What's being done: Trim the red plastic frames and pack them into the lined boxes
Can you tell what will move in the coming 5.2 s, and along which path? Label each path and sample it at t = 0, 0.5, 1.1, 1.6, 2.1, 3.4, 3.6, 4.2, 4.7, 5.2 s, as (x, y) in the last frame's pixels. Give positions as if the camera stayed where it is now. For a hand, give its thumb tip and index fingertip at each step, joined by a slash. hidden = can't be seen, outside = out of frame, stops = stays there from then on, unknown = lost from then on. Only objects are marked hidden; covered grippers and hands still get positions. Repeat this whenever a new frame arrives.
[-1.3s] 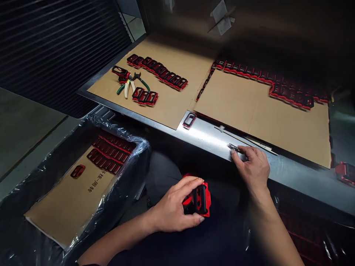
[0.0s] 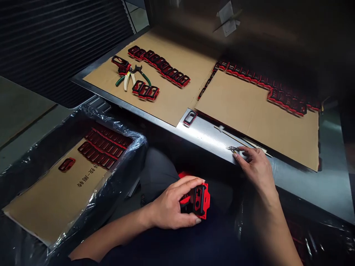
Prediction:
red and black plastic frame: (201, 201) (203, 201) (203, 201) (202, 202) (198, 197) (191, 210) (191, 210) (192, 212) stops
metal nail clipper: (235, 151) (214, 209) (215, 208) (215, 208) (214, 203) (235, 149) stops
left hand: (198, 219)/(205, 181) (200, 221)/(206, 179) (201, 219)/(206, 180) (199, 218)/(206, 182) (198, 220)/(201, 179) (192, 219)/(191, 192) (192, 220)/(191, 195) (193, 222)/(193, 197) (193, 222)/(194, 197) (194, 226)/(195, 199)
right hand: (236, 153)/(238, 148) (220, 214)/(214, 210) (212, 218)/(206, 216) (212, 220)/(205, 215) (218, 212)/(211, 208) (196, 207)/(191, 219) (195, 207)/(193, 221) (196, 208)/(197, 224) (198, 211)/(202, 227) (201, 213)/(196, 226)

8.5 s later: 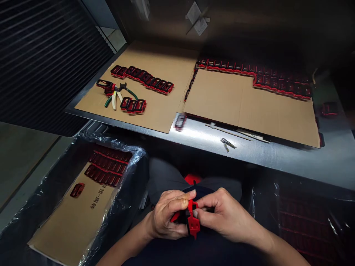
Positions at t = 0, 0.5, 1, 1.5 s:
red and black plastic frame: (193, 219) (192, 219) (190, 210) (188, 204)
left hand: (196, 226)/(190, 203) (196, 228)/(189, 204) (197, 228)/(187, 191) (195, 230)/(186, 184)
right hand: (196, 215)/(203, 230) (196, 215)/(203, 230) (193, 208)/(196, 217) (202, 188)/(193, 198)

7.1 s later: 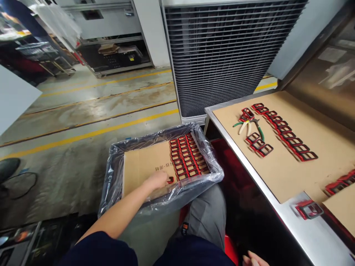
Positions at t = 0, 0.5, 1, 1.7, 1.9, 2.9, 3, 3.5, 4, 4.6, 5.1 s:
red and black plastic frame: hidden hidden (204, 205) outside outside outside outside outside outside outside outside
left hand: (168, 180)/(167, 177) (174, 187)/(174, 184) (204, 186)/(207, 191) outside outside outside outside outside outside outside outside

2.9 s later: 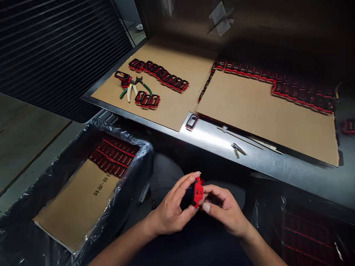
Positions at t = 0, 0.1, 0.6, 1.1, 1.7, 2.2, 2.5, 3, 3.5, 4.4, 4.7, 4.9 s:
red and black plastic frame: (197, 193) (198, 193) (200, 192) (200, 189) (198, 189) (198, 191) (199, 193) (200, 196) (203, 202) (202, 199) (205, 200) (201, 192)
left hand: (192, 205)/(195, 176) (192, 205)/(196, 176) (190, 205)/(194, 171) (197, 197)/(199, 184) (196, 205)/(197, 177) (191, 204)/(198, 173) (192, 204)/(194, 173) (191, 203)/(192, 179) (197, 211)/(188, 185) (201, 211)/(191, 185) (202, 210)/(199, 183) (201, 211)/(201, 177)
right hand: (202, 206)/(196, 196) (203, 206)/(196, 196) (202, 196)/(197, 195) (202, 200)/(195, 196) (205, 196)/(198, 189) (206, 201)/(199, 197) (206, 199)/(200, 195) (206, 196)/(201, 195) (212, 200)/(209, 205) (211, 197)/(198, 190) (205, 198)/(205, 197) (197, 195)/(199, 195)

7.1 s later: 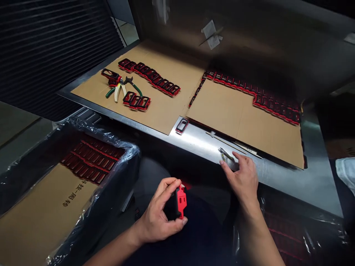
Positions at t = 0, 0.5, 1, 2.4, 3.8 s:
metal nail clipper: (226, 156) (198, 224) (198, 219) (216, 156) (215, 153)
red and black plastic frame: (181, 201) (189, 213) (189, 214) (173, 206) (173, 211)
left hand: (183, 215)/(181, 181) (194, 233)/(193, 191) (193, 237)/(192, 192) (178, 234)/(169, 192) (178, 240)/(169, 198)
right hand: (223, 159)/(230, 153) (208, 225)/(201, 221) (201, 228)/(195, 228) (216, 161)/(219, 155) (187, 194)/(182, 208)

